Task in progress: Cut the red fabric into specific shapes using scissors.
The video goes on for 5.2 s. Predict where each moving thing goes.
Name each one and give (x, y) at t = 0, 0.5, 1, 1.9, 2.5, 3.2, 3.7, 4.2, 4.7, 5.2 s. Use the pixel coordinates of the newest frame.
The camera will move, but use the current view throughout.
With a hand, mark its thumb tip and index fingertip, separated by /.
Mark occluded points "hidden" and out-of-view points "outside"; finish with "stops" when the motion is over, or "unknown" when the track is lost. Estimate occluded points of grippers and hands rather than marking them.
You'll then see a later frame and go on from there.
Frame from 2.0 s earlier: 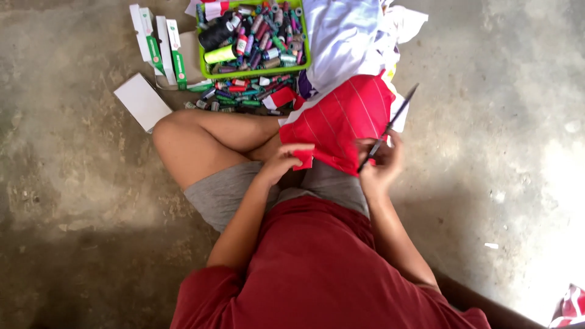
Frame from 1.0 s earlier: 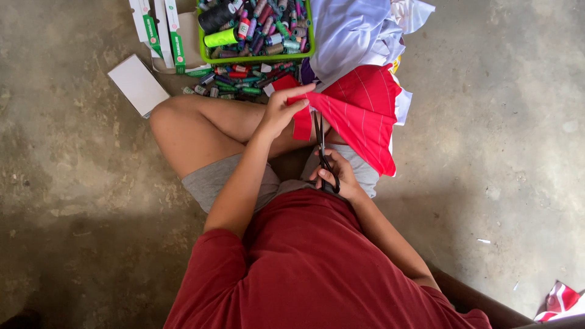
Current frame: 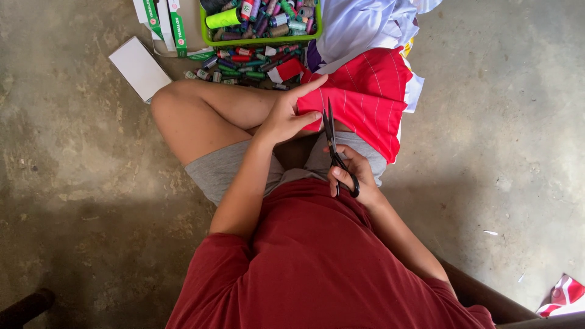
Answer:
red fabric with white stripes: (363, 99) (358, 99) (356, 102) (352, 106) (348, 108) stops
black scissors: (334, 151) (334, 152) (336, 159) (336, 165) (335, 166) (336, 170) stops
left hand: (319, 115)/(326, 77) (322, 127)/(321, 70) (325, 137)/(325, 80) (325, 142)/(328, 87) (323, 144)/(326, 91) (322, 151)/(328, 95) (322, 153)/(329, 95) (322, 155)/(330, 100) stops
right hand: (333, 168)/(324, 152) (328, 181)/(328, 151) (329, 192)/(330, 156) (327, 198)/(330, 161) (326, 198)/(330, 162) (328, 208)/(330, 165) (325, 205)/(331, 165) (324, 203)/(332, 164) (328, 213)/(329, 168) (326, 213)/(328, 168)

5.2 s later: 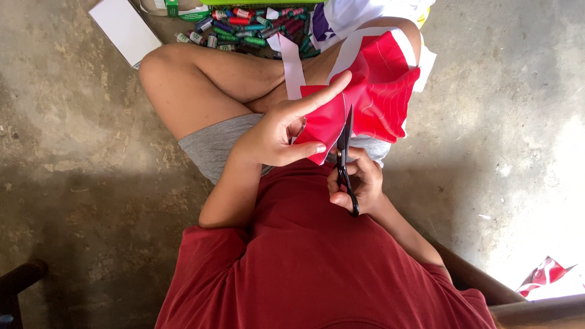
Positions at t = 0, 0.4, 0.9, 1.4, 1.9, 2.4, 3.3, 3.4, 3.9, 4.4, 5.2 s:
red fabric with white stripes: (367, 91) (364, 91) (362, 92) (361, 92) (360, 93) (359, 94) (358, 94) (359, 94) (358, 95) (357, 96) (355, 98)
left hand: (330, 141)/(348, 76) (324, 140)/(341, 76) (319, 142)/(338, 81) (319, 141)/(338, 79) (318, 141)/(338, 81) (319, 141)/(340, 83) (314, 141)/(336, 89) (315, 142)/(338, 88) (319, 149)/(340, 86) (314, 155)/(337, 87) (311, 156)/(333, 92)
right hand: (332, 200)/(335, 151) (336, 197)/(337, 149) (337, 197)/(337, 150) (335, 193)/(338, 148) (333, 190)/(336, 147) (331, 188)/(335, 147) (330, 187)/(334, 148) (331, 191)/(334, 150) (331, 192)/(334, 151) (334, 200)/(334, 156) (332, 199)/(334, 155)

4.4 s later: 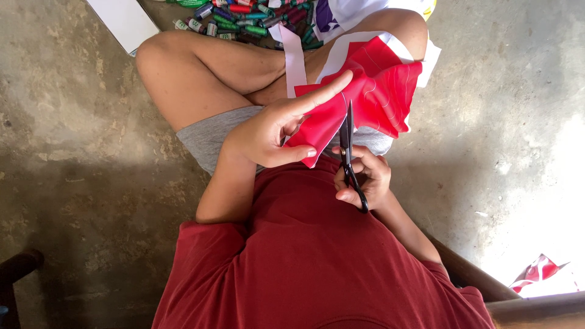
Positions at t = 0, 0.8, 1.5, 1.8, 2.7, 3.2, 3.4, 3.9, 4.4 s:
red fabric with white stripes: (366, 90) (364, 92) (363, 92) (365, 89) (333, 109) (352, 115) (344, 113) (348, 109) (347, 121)
black scissors: (347, 154) (347, 155) (345, 154) (347, 143) (359, 78) (297, 78) (302, 85) (292, 86) (294, 97)
left hand: (319, 149)/(345, 80) (316, 151)/(341, 84) (316, 149)/(341, 83) (314, 122)/(329, 68) (306, 77)/(310, 64) (307, 72)/(310, 69) (312, 80)/(318, 81) (293, 72)/(304, 73) (310, 99)/(309, 105)
right hand: (337, 196)/(337, 150) (335, 195)/(338, 149) (331, 191)/(336, 150) (339, 179)/(346, 137) (336, 113)/(360, 79) (317, 160)/(325, 123) (352, 120)/(361, 97) (338, 128)/(335, 119) (380, 124)/(379, 115)

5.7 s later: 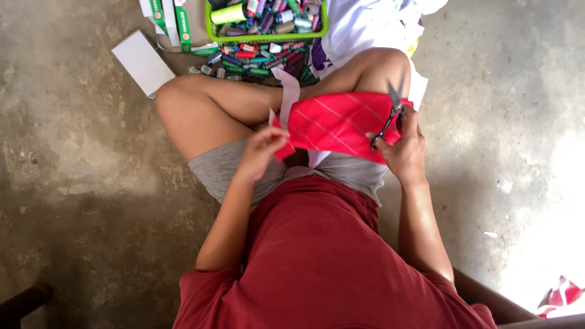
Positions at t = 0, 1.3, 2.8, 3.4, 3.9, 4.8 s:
red fabric with white stripes: (338, 125) (354, 92) (357, 94) (354, 96) stops
black scissors: (394, 111) (392, 123) (349, 146) (346, 156) stops
left hand: (287, 137)/(287, 129) (303, 128)/(311, 106) (321, 113)/(318, 75) (326, 134)/(319, 82) (327, 140)/(320, 86) (324, 140)/(316, 86)
right hand: (366, 137)/(400, 108) (378, 147)/(383, 120) (372, 168)/(350, 147) (367, 188)/(345, 153) (365, 193)/(344, 154) (359, 196)/(343, 155)

